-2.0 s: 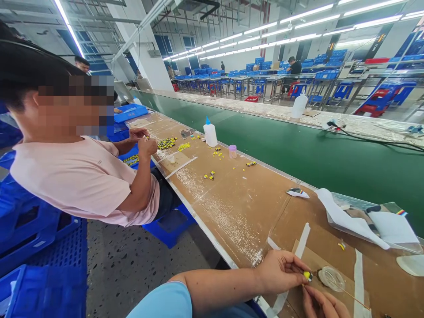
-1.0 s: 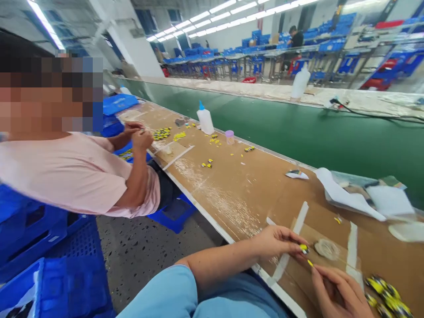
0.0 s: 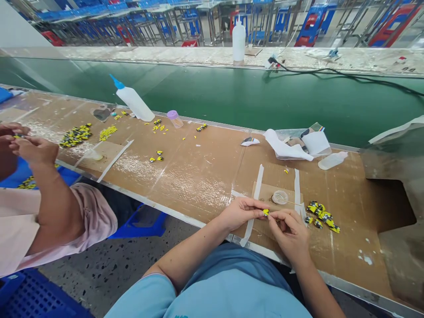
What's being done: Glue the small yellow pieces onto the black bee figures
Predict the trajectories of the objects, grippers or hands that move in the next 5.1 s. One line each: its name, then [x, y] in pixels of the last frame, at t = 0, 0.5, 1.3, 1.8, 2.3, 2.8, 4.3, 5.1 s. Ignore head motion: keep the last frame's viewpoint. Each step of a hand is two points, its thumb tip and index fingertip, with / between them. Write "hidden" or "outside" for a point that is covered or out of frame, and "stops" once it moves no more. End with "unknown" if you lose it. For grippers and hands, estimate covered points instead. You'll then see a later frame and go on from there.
right hand: [272, 216]/[270, 218] [272, 216]/[268, 214] [272, 218]/[270, 215] [272, 215]/[267, 210] [271, 217]/[267, 209] [272, 220]/[266, 211] [268, 219]/[269, 216] [270, 216]/[270, 214]

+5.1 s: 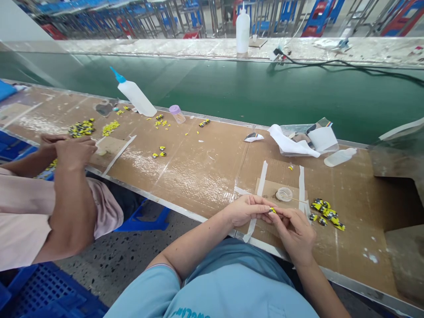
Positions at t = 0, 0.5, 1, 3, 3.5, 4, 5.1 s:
black and yellow bee figure: [162, 155] [162, 155] [162, 155] [162, 155] hidden hidden [270, 197]
black and yellow bee figure: [162, 148] [162, 148] [162, 148] [162, 148] [166, 152] [234, 184] [238, 183]
left hand: [272, 210]/[276, 210] [272, 211]/[276, 211] [272, 212]/[275, 211] [263, 211]/[266, 210] [164, 154]/[167, 146] [228, 186]/[238, 183] [272, 201]/[272, 194]

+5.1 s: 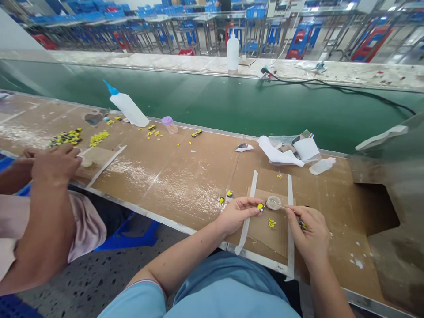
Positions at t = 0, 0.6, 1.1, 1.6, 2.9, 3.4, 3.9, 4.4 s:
black and yellow bee figure: [260, 207] [261, 208] [262, 209] [261, 209] [261, 207] [260, 206] [261, 207] [266, 216]
thin wooden glue stick: [283, 208] [277, 213] [275, 215] [287, 207] [277, 212] [285, 206] stops
left hand: [262, 210]/[263, 204] [263, 211]/[263, 206] [264, 214]/[264, 207] [264, 213]/[263, 207] [263, 212]/[262, 206] [263, 212]/[261, 205] [264, 213]/[262, 206] [271, 220]/[268, 213]
right hand: [287, 211]/[285, 209] [293, 216]/[288, 217] [285, 219]/[281, 218] [297, 213]/[293, 213] [292, 215]/[287, 216] [290, 210]/[289, 208] [278, 224]/[276, 226] [272, 226]/[271, 229]

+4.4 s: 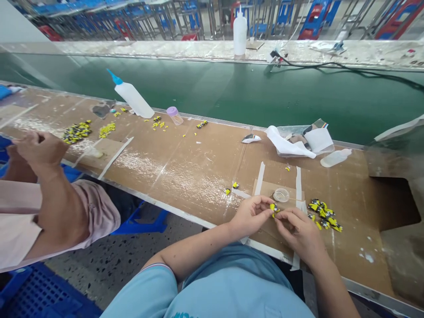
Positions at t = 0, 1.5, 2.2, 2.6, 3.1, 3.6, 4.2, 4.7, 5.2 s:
left hand: [278, 212]/[274, 205] [276, 216]/[278, 212] [274, 214]/[273, 210] [276, 216]/[274, 212] [276, 212]/[271, 210] [275, 211]/[274, 209] [276, 211]/[276, 213] [277, 212]/[279, 217] [236, 187]/[238, 184]
right hand: [278, 217]/[276, 221] [277, 217]/[275, 217] [278, 217]/[274, 214] [279, 219]/[275, 216] [277, 218]/[272, 209] [277, 219]/[273, 209] [274, 218]/[271, 211] [274, 217]/[274, 212] [321, 214]/[325, 211]

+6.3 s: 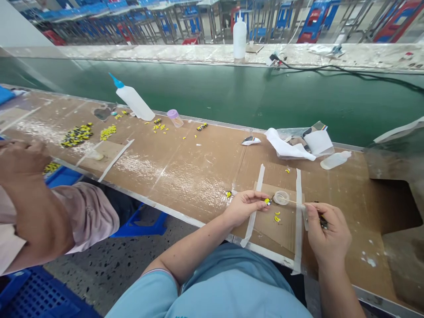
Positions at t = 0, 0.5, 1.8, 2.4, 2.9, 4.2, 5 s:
black and yellow bee figure: [268, 201] [268, 202] [267, 201] [268, 201] [268, 201] [271, 207] [273, 213]
thin wooden glue stick: [295, 203] [283, 206] [294, 205] [284, 206] [294, 200] stops
left hand: [269, 205]/[268, 199] [271, 206]/[268, 199] [270, 206]/[267, 199] [271, 207]/[266, 200] [270, 207]/[266, 200] [276, 211]/[269, 205] [274, 216]/[275, 210]
right hand: [309, 207]/[305, 209] [297, 211]/[293, 211] [307, 208]/[303, 210] [300, 209]/[296, 211] [306, 204]/[303, 205] [275, 219]/[273, 217] [280, 218]/[278, 220]

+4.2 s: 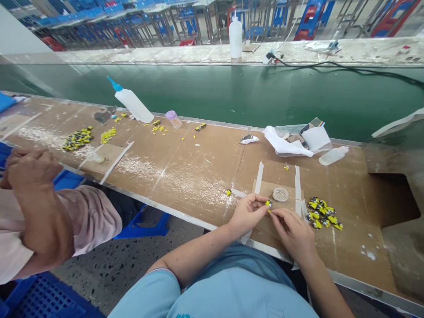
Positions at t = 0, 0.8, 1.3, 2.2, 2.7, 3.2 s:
black and yellow bee figure: [269, 204] [271, 209] stops
left hand: [275, 208]/[268, 202] [273, 212]/[274, 206] [275, 217]/[276, 212] [273, 213]/[271, 212] stops

